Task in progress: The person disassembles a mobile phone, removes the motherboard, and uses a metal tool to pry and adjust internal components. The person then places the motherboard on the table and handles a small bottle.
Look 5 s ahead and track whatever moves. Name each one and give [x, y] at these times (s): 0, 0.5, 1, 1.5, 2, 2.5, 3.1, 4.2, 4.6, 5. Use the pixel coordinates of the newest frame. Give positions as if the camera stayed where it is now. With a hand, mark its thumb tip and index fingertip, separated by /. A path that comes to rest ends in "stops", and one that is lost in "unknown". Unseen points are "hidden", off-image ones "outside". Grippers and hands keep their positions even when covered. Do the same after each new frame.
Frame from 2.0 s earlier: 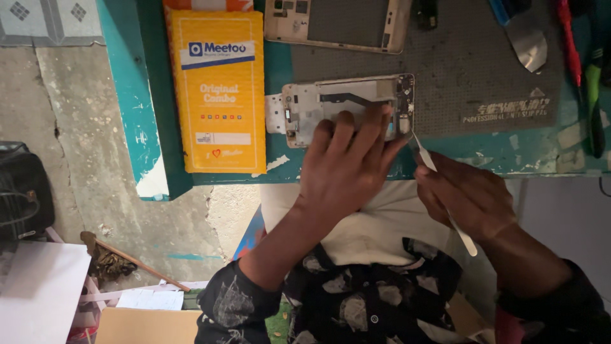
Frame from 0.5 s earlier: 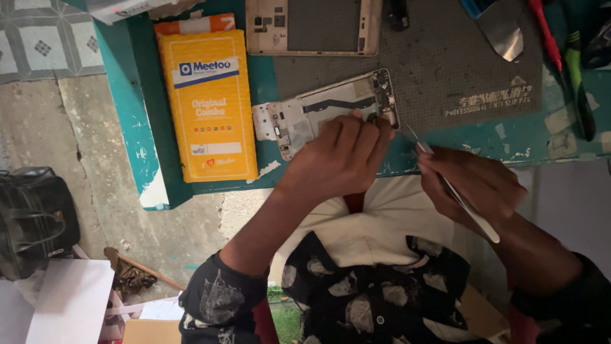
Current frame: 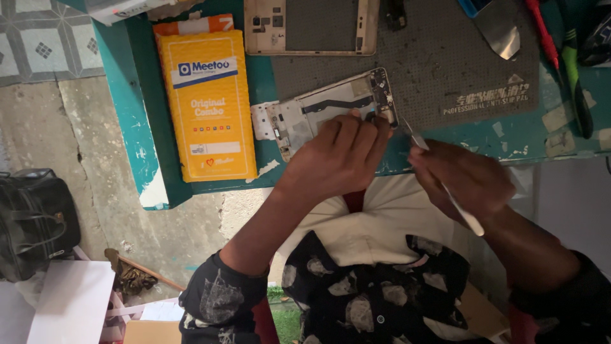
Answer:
opened phone frame with black flex cables: [332, 112] [332, 113] [334, 114] [333, 112] [333, 114] [333, 115] [333, 113] [343, 122] [347, 109] [350, 113]
metal tweezers: [445, 182] [435, 173] [433, 172] [441, 168] [441, 168] [443, 163] [433, 166] [444, 204] [435, 212] [439, 212]
left hand: [372, 130]/[371, 114] [373, 130]/[374, 114] [378, 130]/[378, 113] [378, 131]/[382, 114] [379, 133]/[383, 116] [378, 135]/[381, 118] [384, 135]/[379, 119] [383, 174]/[372, 105] [366, 159]/[390, 118] [392, 189]/[394, 118]
right hand: [414, 155]/[420, 150] [403, 156]/[411, 144] [402, 158]/[412, 144] [411, 158]/[424, 141] [408, 152]/[418, 135] [408, 151]/[418, 132] [402, 147]/[409, 143] [414, 189]/[424, 182] [407, 199]/[415, 192] [413, 204]/[421, 191]

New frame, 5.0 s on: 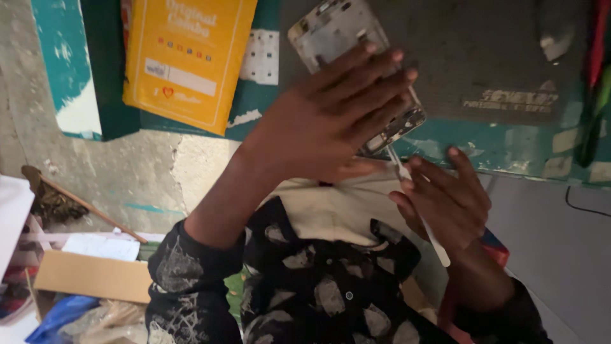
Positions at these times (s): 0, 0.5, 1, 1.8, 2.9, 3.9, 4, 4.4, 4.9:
metal tweezers: [418, 205] [419, 207] [432, 203] [427, 205] [407, 176] [404, 183] [403, 183] [420, 198] [437, 193]
left hand: [377, 171]/[404, 93] [381, 151]/[402, 96] [383, 152]/[397, 94] [380, 157]/[386, 103] [386, 159]/[389, 104] [390, 165]/[394, 105] [386, 169]/[393, 106] [383, 160]/[393, 101] [384, 160]/[390, 104]
right hand: [394, 191]/[406, 180] [392, 197]/[407, 182] [405, 198]/[419, 172] [397, 197]/[414, 177] [387, 186]/[400, 171] [385, 179]/[400, 165] [386, 179]/[400, 165] [402, 185]/[413, 170] [418, 173]/[426, 169]

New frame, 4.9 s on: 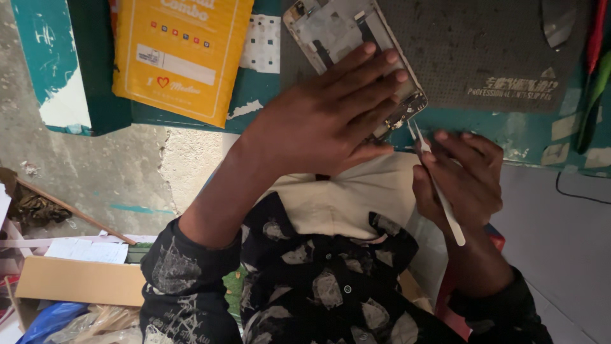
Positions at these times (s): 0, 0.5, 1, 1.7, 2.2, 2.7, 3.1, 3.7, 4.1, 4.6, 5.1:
metal tweezers: [437, 183] [438, 183] [426, 185] [407, 174] [423, 183] [436, 182] [449, 184] [418, 159] [415, 172] [502, 193] outside
small black circuit board: [406, 111] [406, 111] [406, 111] [406, 111] [406, 111] [406, 111] [406, 111] [410, 106] [411, 106] [417, 112] [424, 112]
left hand: [385, 151]/[391, 93] [386, 154]/[393, 90] [383, 155]/[392, 91] [383, 156]/[401, 99] [380, 155]/[391, 107] [382, 156]/[392, 110] [380, 157]/[391, 111] [375, 157]/[389, 112] [375, 152]/[385, 115] [383, 145]/[388, 114] [371, 135]/[395, 115]
right hand: [418, 163]/[425, 159] [417, 162]/[426, 155] [407, 159]/[419, 146] [390, 158]/[406, 146] [398, 167]/[417, 149] [407, 162]/[426, 146] [411, 159]/[434, 140] [395, 157]/[414, 145] [388, 162]/[411, 142] [456, 168]/[479, 150] [548, 93]/[550, 95]

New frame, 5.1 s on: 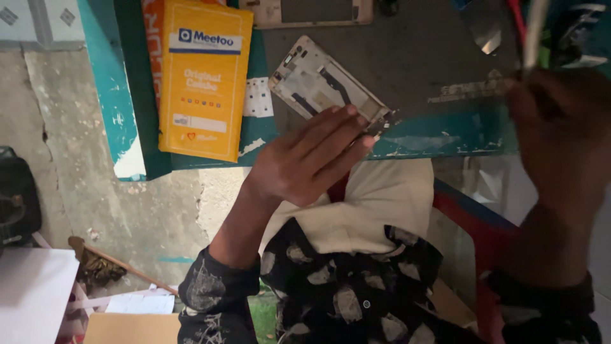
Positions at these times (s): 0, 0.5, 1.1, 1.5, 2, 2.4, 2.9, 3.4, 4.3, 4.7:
metal tweezers: [535, 38] [507, 55] [475, 75] stops
small black circuit board: [382, 124] [365, 149] [372, 160] [372, 169] [374, 172] [376, 172] [376, 170] stops
left hand: [355, 152]/[367, 131] [343, 168]/[346, 156] [346, 181]/[348, 165] [347, 186]/[348, 172] [353, 190]/[353, 174] stops
right hand: [510, 91]/[515, 92] [477, 84]/[494, 66] [398, 173]/[393, 145] [397, 173]/[393, 152] [397, 178]/[396, 153] [397, 175]/[400, 154] [402, 169]/[402, 153] [399, 169]/[394, 147] [399, 168]/[396, 151] [401, 167]/[398, 151]

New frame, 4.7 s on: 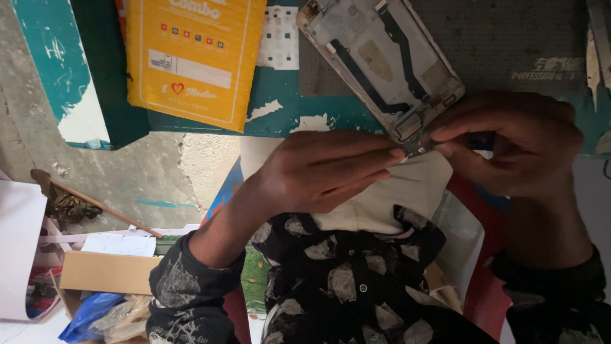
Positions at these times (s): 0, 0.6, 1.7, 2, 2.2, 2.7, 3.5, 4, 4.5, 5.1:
opened phone frame with black flex cables: [380, 57] [380, 57] [380, 57] [380, 57] [380, 57] [380, 57] [363, 52] [362, 53] [370, 51] [377, 48]
small black circuit board: [415, 146] [416, 145] [415, 143] [414, 142] [413, 139] [403, 129] [538, 88] stops
left hand: [387, 175]/[395, 154] [384, 170]/[394, 154] [382, 167]/[396, 139] [381, 167]/[395, 137] [378, 164]/[394, 133] [366, 151]/[368, 105] [363, 135]/[376, 71] [352, 122]/[368, 78] [361, 124]/[378, 81] [371, 117]/[383, 80]
right hand: [441, 148]/[443, 128] [440, 147]/[441, 126] [438, 145]/[440, 120] [439, 143]/[443, 118] [440, 144]/[439, 119] [438, 124]/[442, 105] [576, 122]/[575, 126] [589, 154]/[582, 148] outside [610, 60]/outside

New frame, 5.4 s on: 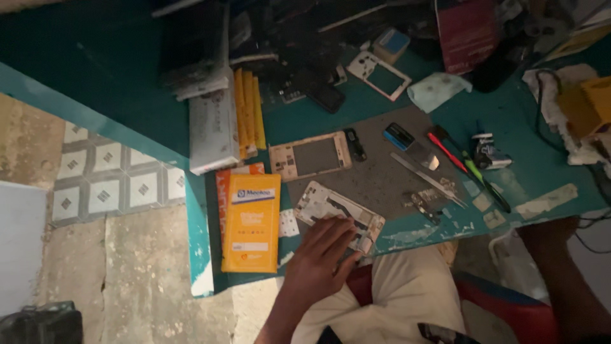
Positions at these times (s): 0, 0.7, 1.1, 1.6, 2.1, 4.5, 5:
left hand: [357, 255]/[353, 232] [355, 260]/[351, 237] [351, 261]/[350, 237] [353, 260]/[352, 237] [354, 262]/[352, 239] [352, 246]/[352, 228] [340, 238]/[340, 222]
right hand: [504, 181]/[521, 169] [485, 182]/[502, 170] [487, 218]/[500, 204] outside outside [398, 162]/[397, 131] [384, 259]/[390, 203]

